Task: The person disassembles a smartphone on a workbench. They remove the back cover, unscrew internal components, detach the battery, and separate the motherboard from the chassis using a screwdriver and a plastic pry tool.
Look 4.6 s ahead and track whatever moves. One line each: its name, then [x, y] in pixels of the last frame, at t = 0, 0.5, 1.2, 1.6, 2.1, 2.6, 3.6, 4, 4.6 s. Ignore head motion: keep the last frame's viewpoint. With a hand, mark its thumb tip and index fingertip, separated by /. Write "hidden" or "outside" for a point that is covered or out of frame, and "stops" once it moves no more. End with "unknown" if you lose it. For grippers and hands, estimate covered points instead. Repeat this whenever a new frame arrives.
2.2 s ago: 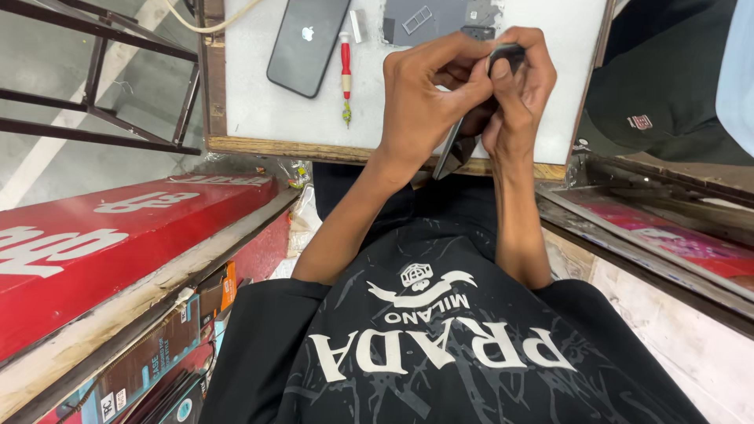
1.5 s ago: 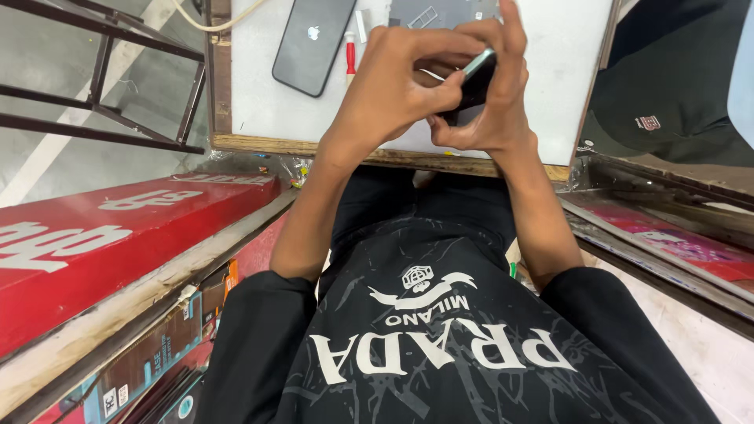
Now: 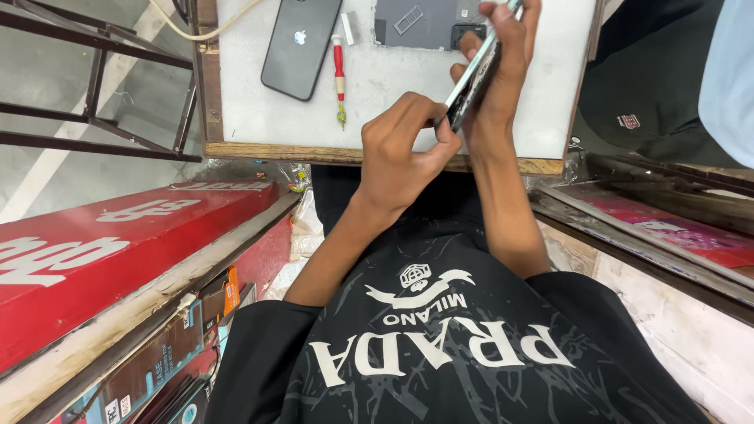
opened smartphone chassis with motherboard: [478, 73] [463, 62] [446, 79] [452, 76] [459, 74] [481, 59] [454, 86] [473, 46] [483, 49]
light teal phone midframe: [476, 64] [457, 59] [437, 82] [420, 80] [429, 79] [481, 59] [453, 86] [473, 46] [436, 50]
white phone battery with yellow edges: hidden hidden hidden hidden hidden [491, 36] [468, 100] [464, 68] [476, 66]
left hand: [446, 122]/[444, 109] [458, 66]/[456, 9] [460, 17]/[455, 7] [456, 18]/[450, 27] [447, 19]/[442, 23] [468, 132]/[434, 75] [398, 90]/[442, 34] [462, 100]/[443, 41] [434, 91]/[438, 40]
right hand: [505, 18]/outside [493, 29]/outside [433, 76]/[460, 8] [431, 86]/outside [452, 64]/outside [546, 18]/[488, 10] [480, 29]/[435, 56] [514, 30]/[462, 5] [468, 68]/[478, 20]

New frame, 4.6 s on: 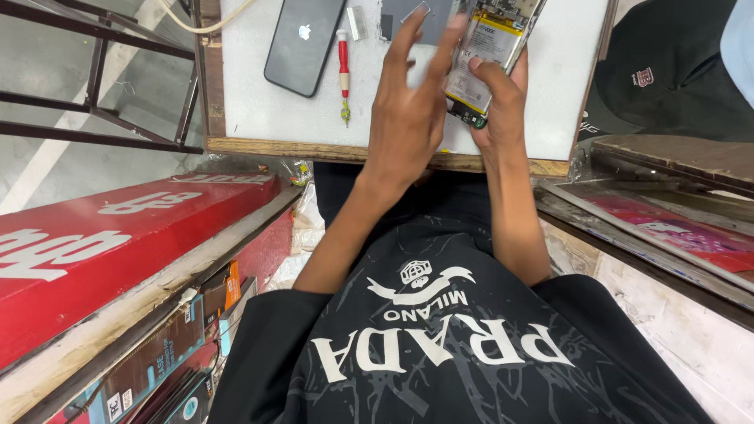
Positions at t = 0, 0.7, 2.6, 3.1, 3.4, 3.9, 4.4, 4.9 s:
opened smartphone chassis with motherboard: [491, 47] [486, 57] [535, 81] [535, 82] [519, 75] [460, 65] stops
light teal phone midframe: [445, 47] [432, 27] hidden hidden [477, 56] [520, 28] stops
white phone battery with yellow edges: [484, 64] [477, 76] [517, 106] [517, 105] [506, 96] [453, 84] stops
left hand: [442, 89]/[448, 37] [453, 43]/[459, 21] [500, 3]/outside unknown
right hand: [476, 66]/[487, 18] [462, 84]/[485, 31] [518, 110]/[533, 40] [520, 108]/[528, 42] [512, 93]/[512, 30] [458, 69]/[460, 31] [501, 46]/[462, 34] [496, 49]/[458, 37]

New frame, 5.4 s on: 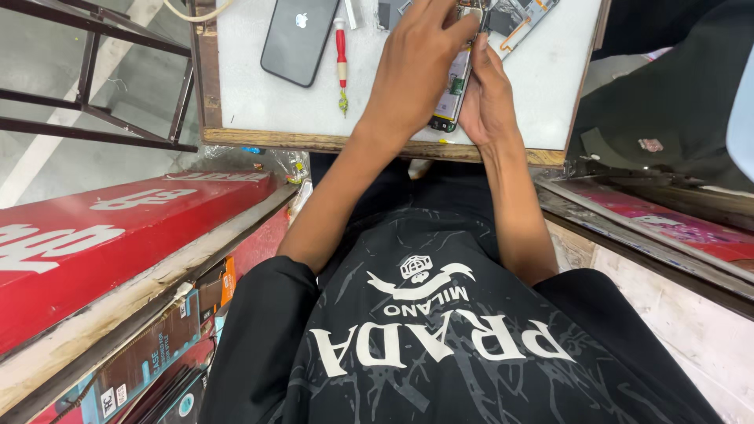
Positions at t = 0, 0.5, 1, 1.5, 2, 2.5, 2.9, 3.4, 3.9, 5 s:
opened smartphone chassis with motherboard: [457, 59] [457, 58] [449, 54] [457, 52] [457, 49] [456, 47] [453, 48] [456, 45] [458, 48] [472, 50]
white phone battery with yellow edges: [451, 80] [450, 79] [443, 76] [446, 66] [446, 66] [445, 65] [443, 64] [445, 64] [450, 65] [402, 64]
left hand: [454, 48]/[470, 23] [461, 45]/[460, 34] [441, 75]/[443, 53] [462, 105]/[455, 74] [461, 91]/[454, 77] [455, 87]/[451, 85] [453, 88]/[450, 86] [469, 95]/[450, 96] [469, 86]/[454, 94] [411, 61]/[402, 49]
right hand: [487, 37]/[450, 30] [488, 39]/[449, 35] [497, 37]/[451, 19] [504, 39]/outside [494, 52]/[472, 2] [491, 50]/[469, 2] [491, 49]/[464, 3] [495, 47]/outside [503, 39]/[452, 13] [523, 28]/[473, 7]

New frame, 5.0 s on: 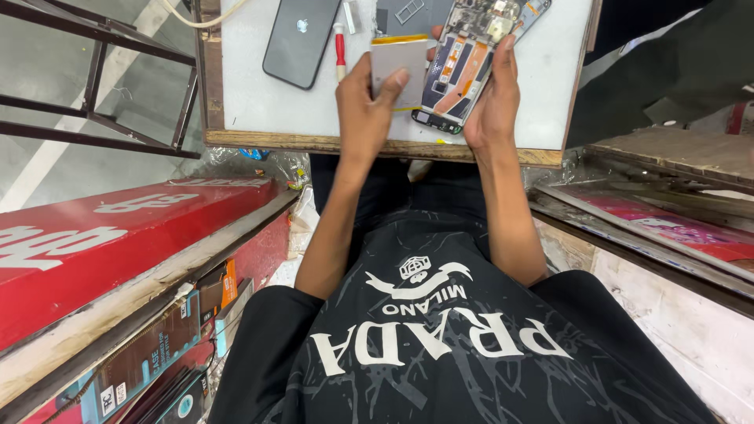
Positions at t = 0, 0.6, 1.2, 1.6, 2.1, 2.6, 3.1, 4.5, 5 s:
opened smartphone chassis with motherboard: [465, 60] [464, 63] [459, 65] [460, 65] [457, 66] [458, 60] [452, 64] [446, 69] [441, 82]
white phone battery with yellow edges: [398, 73] [281, 42] [272, 44] [268, 56] stops
red and white screwdriver: [341, 66] [341, 66] [341, 66] [350, 71] [342, 64] [348, 66] [348, 82] stops
left hand: [408, 71]/[399, 60] [290, 37]/[278, 25] [284, 71]/[258, 29] [354, 80]/[337, 63] [352, 75]/[311, 30] [361, 70]/[348, 36] [424, 57]/[420, 44] [413, 64]/[417, 57] [410, 78]/[408, 76]
right hand: [513, 38]/[466, 19] [510, 44]/[464, 20] [505, 42]/[450, 24] [506, 41]/[451, 22] [500, 42]/[447, 24] [511, 31]/[449, 10] [512, 39]/[446, 22] [500, 24]/[450, 13] [477, 33]/[445, 30]

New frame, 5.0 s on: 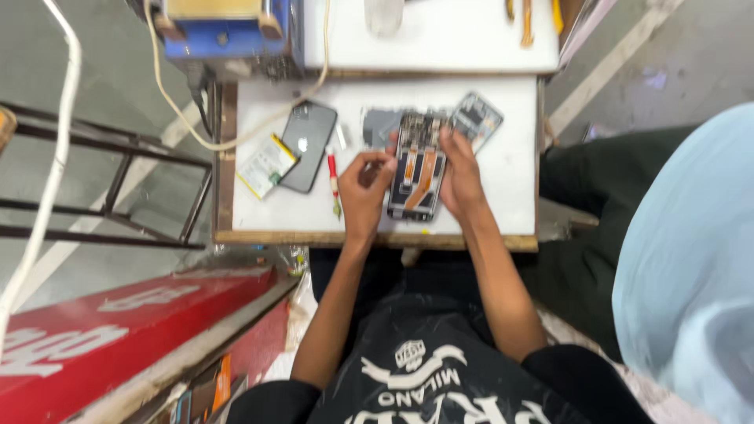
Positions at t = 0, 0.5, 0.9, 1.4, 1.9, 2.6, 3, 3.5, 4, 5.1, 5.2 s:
left hand: [393, 164]/[391, 162] [397, 171]/[393, 161] [401, 175]/[407, 155] [401, 173]/[410, 156] [406, 171]/[414, 154] [405, 169]/[414, 153] [404, 168]/[414, 149] [403, 162]/[410, 148] [410, 171]/[410, 150] [403, 177]/[408, 165] [406, 176]/[408, 163]
right hand: [445, 128]/[419, 125] [443, 133]/[413, 132] [443, 141]/[419, 137] [445, 144]/[419, 140] [450, 139]/[421, 137] [451, 136]/[423, 133] [451, 135]/[427, 131] [444, 135]/[423, 131] [445, 137]/[422, 134] [449, 130]/[417, 127] [448, 131]/[417, 127]

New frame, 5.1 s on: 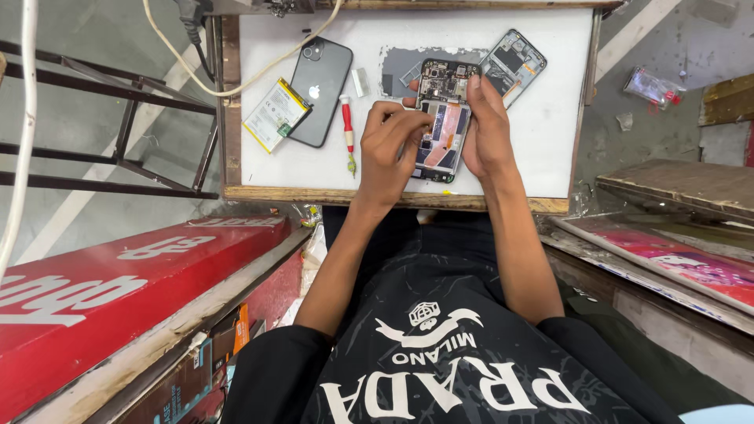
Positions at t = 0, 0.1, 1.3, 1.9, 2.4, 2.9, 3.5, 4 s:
left hand: [421, 132]/[429, 117] [425, 131]/[428, 115] [417, 140]/[422, 129] [424, 172]/[422, 147] [417, 165]/[421, 161] [421, 176]/[437, 152] [425, 120]/[415, 103] [413, 117]/[410, 105]
right hand: [477, 76]/[441, 72] [477, 77]/[440, 73] [468, 85]/[442, 61] [471, 80]/[445, 59] [473, 82]/[443, 62] [491, 74]/[464, 53] [484, 79]/[459, 54] [453, 111]/[447, 58]

